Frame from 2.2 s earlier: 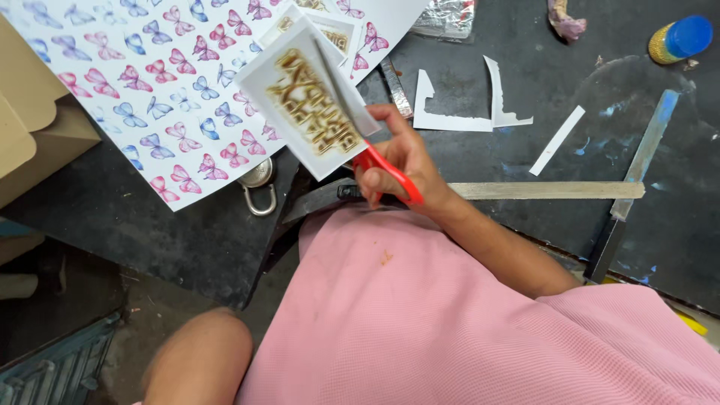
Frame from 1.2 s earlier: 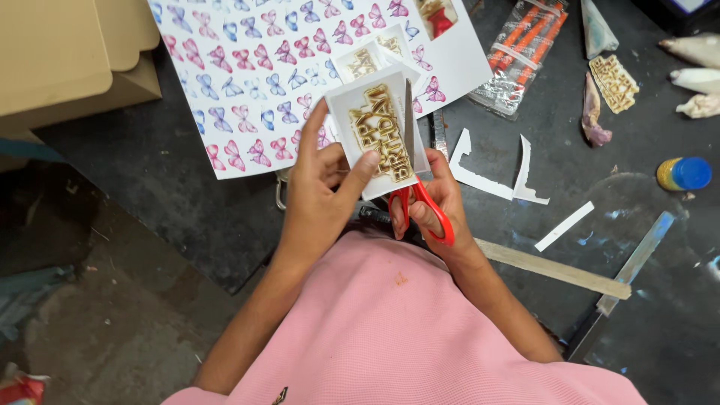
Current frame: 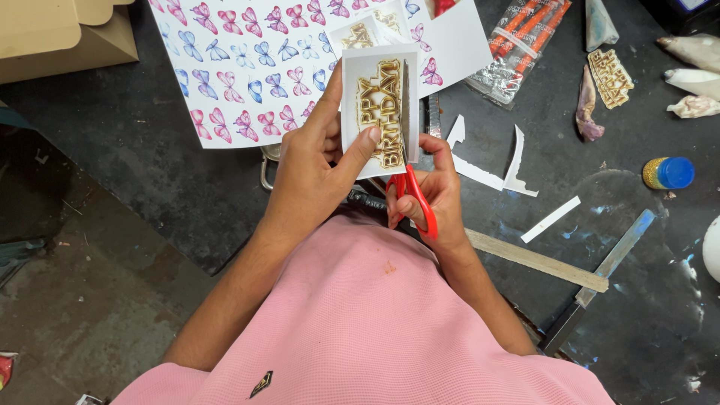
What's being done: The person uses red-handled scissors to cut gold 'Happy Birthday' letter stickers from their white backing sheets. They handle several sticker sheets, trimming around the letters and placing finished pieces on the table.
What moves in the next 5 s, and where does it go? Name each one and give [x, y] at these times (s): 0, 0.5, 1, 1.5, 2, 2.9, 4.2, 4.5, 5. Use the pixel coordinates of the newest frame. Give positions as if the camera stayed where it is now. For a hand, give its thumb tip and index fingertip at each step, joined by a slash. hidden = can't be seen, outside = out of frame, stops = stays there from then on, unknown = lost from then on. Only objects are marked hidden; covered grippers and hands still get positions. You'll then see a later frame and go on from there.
red-handled scissors: [406, 164] [403, 166] [406, 166] [418, 163] [418, 159] [403, 166] [412, 161] [417, 161] [430, 161]
white sheet with gold Happy Birthday lettering: [379, 113] [376, 111] [381, 115] [388, 127] [391, 126] [371, 131] [382, 136] [387, 136] [405, 134]
left hand: [375, 133]/[342, 59] [371, 132]/[336, 57] [374, 136]/[342, 61] [388, 145]/[376, 110] [394, 144]/[386, 114] [372, 147]/[368, 105] [380, 135]/[382, 115] [385, 135]/[387, 120] [405, 137]/[404, 124]
right hand: [401, 201]/[412, 138] [398, 204]/[412, 141] [409, 204]/[410, 141] [423, 202]/[415, 134] [424, 201]/[417, 130] [401, 211]/[413, 136] [416, 203]/[412, 137] [421, 198]/[413, 135] [437, 207]/[426, 130]

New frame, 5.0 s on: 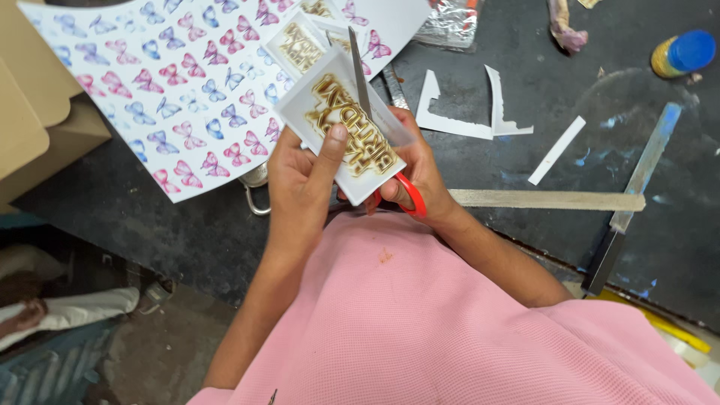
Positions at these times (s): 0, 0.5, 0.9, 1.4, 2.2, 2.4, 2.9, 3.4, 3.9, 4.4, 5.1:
red-handled scissors: [380, 142] [388, 144] [378, 144] [387, 151] [392, 143] [391, 137] [391, 141] [379, 157] [390, 147] [378, 167] [389, 162]
white sheet with gold Happy Birthday lettering: [343, 125] [356, 129] [347, 127] [343, 133] [356, 121] [361, 120] [359, 129] [341, 145] [356, 137] [338, 150] [354, 141]
left hand: [339, 129]/[340, 114] [349, 134]/[349, 121] [340, 135]/[340, 119] [330, 124]/[319, 113] [332, 124]/[303, 85] [339, 125]/[310, 82] [335, 137]/[307, 91] [319, 144]/[298, 104] [332, 139]/[309, 91] [311, 141]/[305, 95] [325, 139]/[318, 85]
right hand: [391, 190]/[375, 108] [399, 197]/[381, 111] [392, 199]/[381, 108] [394, 202]/[389, 111] [419, 194]/[392, 117] [428, 175]/[382, 117] [415, 186]/[385, 116] [406, 207]/[382, 125] [421, 198]/[389, 117] [397, 225]/[386, 105] [416, 219]/[392, 108]

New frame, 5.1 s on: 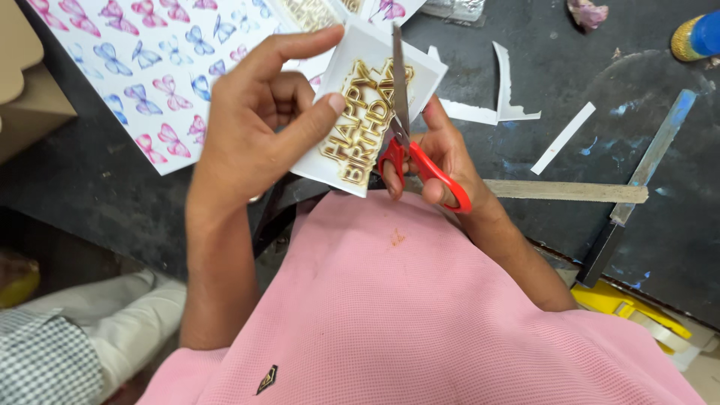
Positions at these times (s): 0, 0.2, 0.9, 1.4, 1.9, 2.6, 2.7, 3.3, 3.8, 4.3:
red-handled scissors: [403, 135] [419, 125] [430, 115] [433, 113] [429, 110] [431, 112] [430, 111] [428, 111] [429, 115] [428, 123]
white sheet with gold Happy Birthday lettering: [367, 110] [386, 109] [395, 102] [399, 103] [396, 100] [396, 103] [396, 103] [392, 102] [392, 105] [394, 115]
left hand: [337, 106]/[332, 43] [361, 110]/[343, 47] [376, 107]/[339, 32] [383, 112]/[342, 43] [378, 104]/[342, 39] [378, 112]/[355, 61] [378, 112]/[357, 64] [378, 110]/[357, 64] [386, 92]/[382, 59] [384, 100]/[376, 38]
right hand: [434, 197]/[405, 76] [455, 181]/[409, 85] [454, 173]/[421, 80] [466, 174]/[425, 75] [468, 171]/[413, 80] [474, 167]/[404, 71] [480, 171]/[401, 76] [474, 177]/[409, 79] [462, 185]/[414, 84] [450, 191]/[421, 83]

